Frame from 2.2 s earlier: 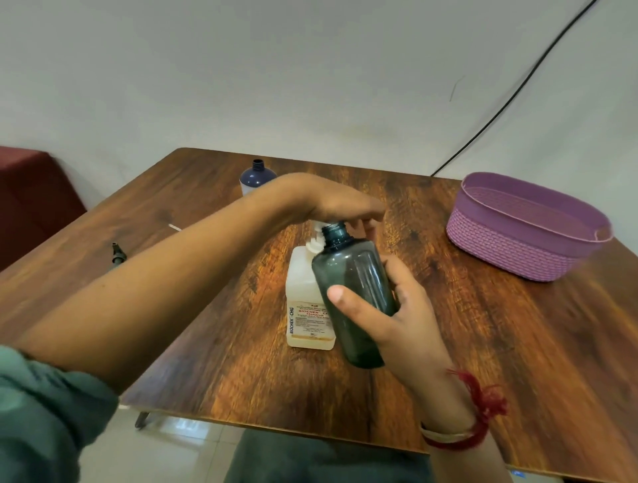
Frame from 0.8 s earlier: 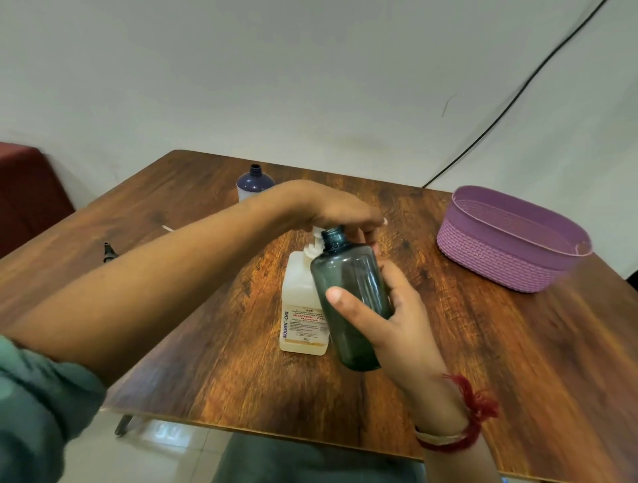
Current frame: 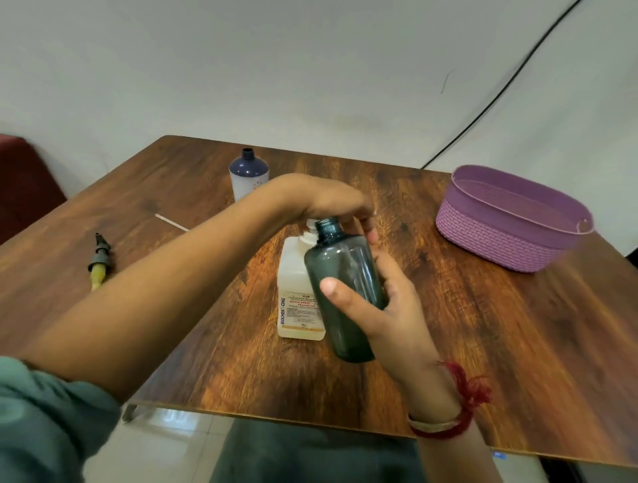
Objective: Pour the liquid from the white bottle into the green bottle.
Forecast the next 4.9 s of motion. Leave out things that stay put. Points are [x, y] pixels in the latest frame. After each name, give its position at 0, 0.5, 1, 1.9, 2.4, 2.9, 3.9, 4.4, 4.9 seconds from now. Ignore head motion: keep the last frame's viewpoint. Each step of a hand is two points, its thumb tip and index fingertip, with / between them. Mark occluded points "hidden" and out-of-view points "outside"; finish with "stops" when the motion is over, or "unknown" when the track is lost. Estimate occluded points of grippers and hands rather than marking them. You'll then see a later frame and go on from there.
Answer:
left hand: [375, 209]/[374, 242] [375, 213]/[369, 243] [375, 211]/[368, 237] [379, 217]/[377, 237] [393, 216]/[373, 241] [387, 217]/[376, 241] [388, 208]/[373, 237] [386, 207]/[374, 240] [390, 203]/[373, 235]

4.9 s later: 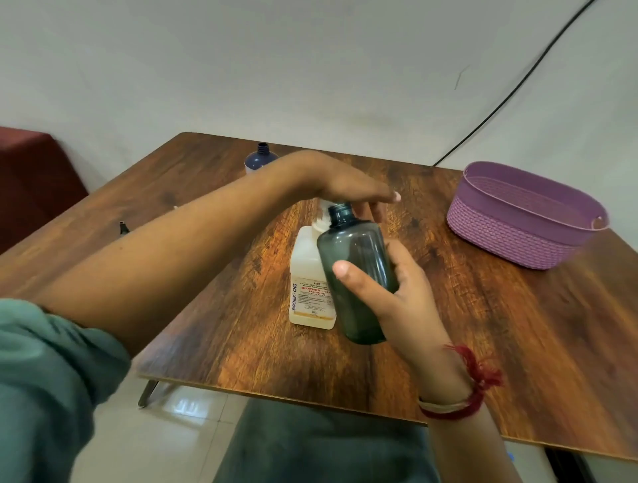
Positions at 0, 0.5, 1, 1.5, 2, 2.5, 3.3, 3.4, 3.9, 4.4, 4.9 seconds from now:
left hand: [400, 195]/[383, 227] [392, 199]/[381, 230] [396, 197]/[376, 229] [398, 200]/[382, 230] [395, 201]/[372, 231] [403, 194]/[381, 227] [389, 202]/[380, 233] [390, 202]/[379, 235] [391, 195]/[382, 227] [384, 202]/[376, 231] [390, 199]/[379, 232]

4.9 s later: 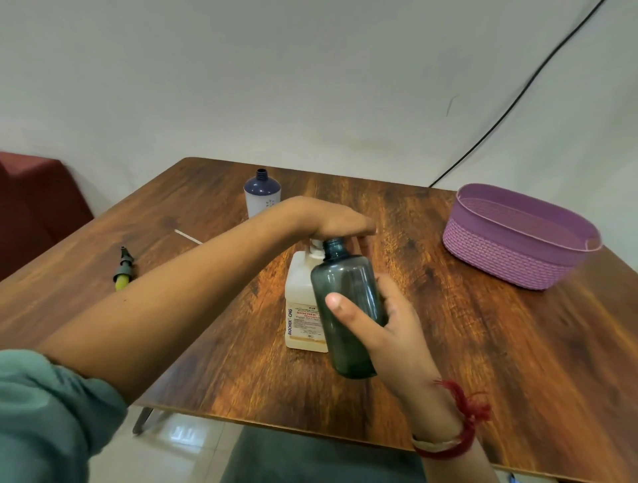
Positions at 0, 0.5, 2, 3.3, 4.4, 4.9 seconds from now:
left hand: [380, 225]/[372, 257] [383, 221]/[374, 256] [373, 213]/[369, 255] [381, 212]/[376, 249] [376, 226]/[366, 259] [380, 214]/[366, 255]

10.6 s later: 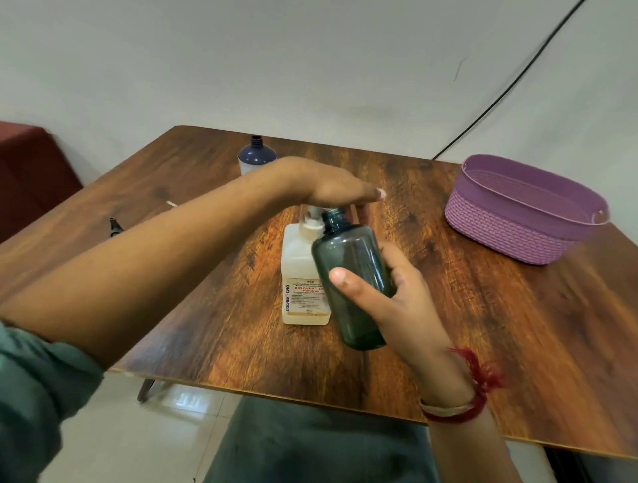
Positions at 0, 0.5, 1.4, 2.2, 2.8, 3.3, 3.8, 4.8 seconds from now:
right hand: [336, 281]/[342, 248] [340, 272]/[344, 245] [335, 266]/[340, 242] [333, 272]/[339, 243] [333, 273]/[337, 242] [372, 239]/[341, 248] [391, 233]/[344, 270] [389, 229]/[340, 252]

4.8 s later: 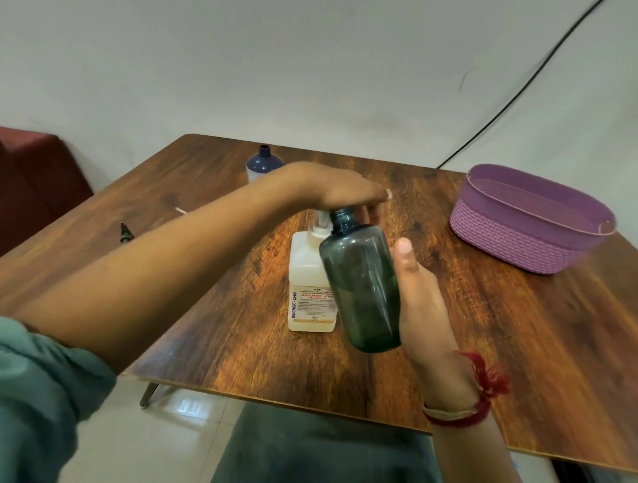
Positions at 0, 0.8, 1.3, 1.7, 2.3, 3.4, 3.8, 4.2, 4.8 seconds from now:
left hand: [391, 192]/[377, 227] [397, 193]/[378, 228] [393, 195]/[374, 232] [390, 200]/[370, 238] [396, 198]/[371, 232] [403, 192]/[387, 220] [393, 206]/[376, 238] [384, 216]/[370, 239] [388, 204]/[371, 240]
right hand: [396, 240]/[348, 261] [395, 239]/[353, 261] [382, 246]/[348, 260] [381, 258]/[349, 269] [383, 248]/[350, 262] [389, 245]/[357, 264] [382, 250]/[353, 270] [382, 253]/[350, 267] [377, 251]/[347, 265]

